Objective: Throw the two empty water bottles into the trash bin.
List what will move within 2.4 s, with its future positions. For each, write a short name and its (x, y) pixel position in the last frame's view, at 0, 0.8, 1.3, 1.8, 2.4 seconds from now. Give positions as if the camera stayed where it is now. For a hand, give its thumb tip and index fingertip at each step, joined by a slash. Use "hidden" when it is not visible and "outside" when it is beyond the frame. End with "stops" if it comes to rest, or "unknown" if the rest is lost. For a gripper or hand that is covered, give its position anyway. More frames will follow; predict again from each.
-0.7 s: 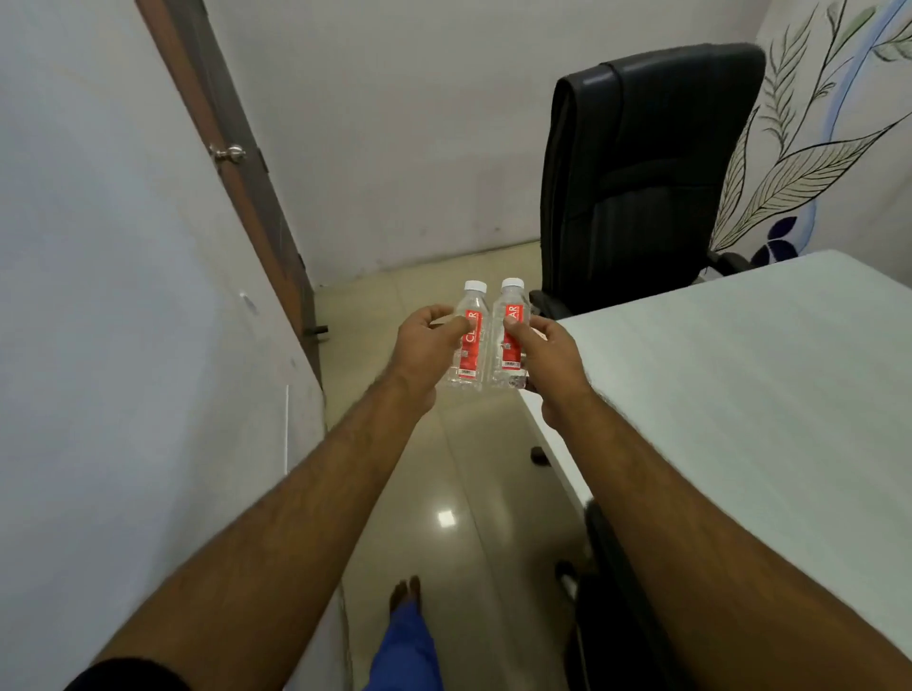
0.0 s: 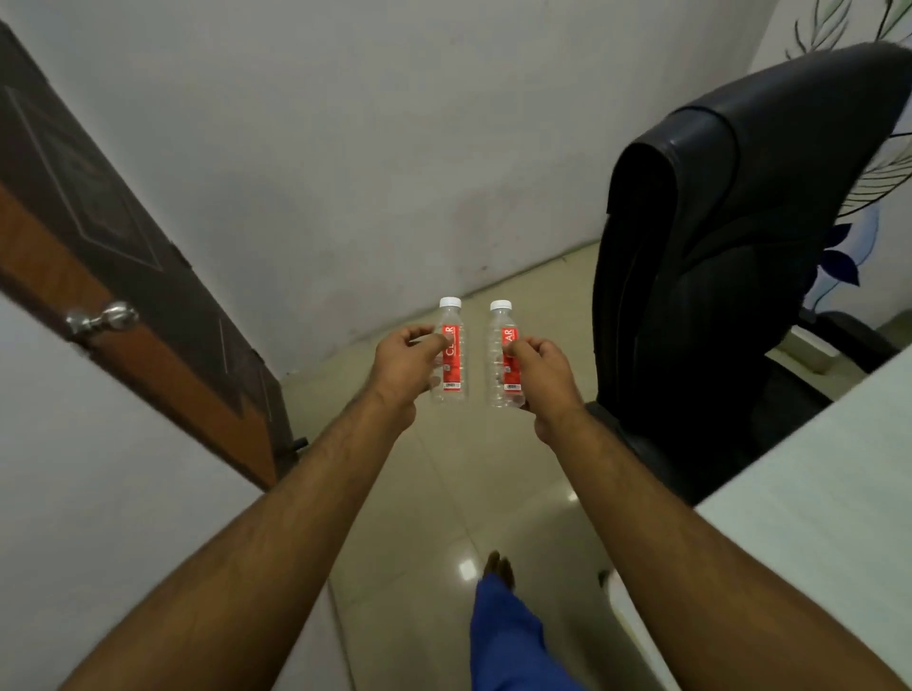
clear plastic bottle with red label: (449, 350) (485, 164) (573, 125) (631, 101) (654, 150)
clear plastic bottle with red label: (504, 356) (508, 168) (590, 125) (644, 101) (663, 153)
left hand: (446, 333)/(442, 330) (485, 154)/(484, 157) (576, 114)/(573, 120) (634, 95)/(633, 99) (658, 146)/(657, 152)
right hand: (509, 339)/(509, 341) (508, 161)/(516, 164) (591, 119)/(598, 125) (646, 96)/(650, 101) (665, 152)/(664, 155)

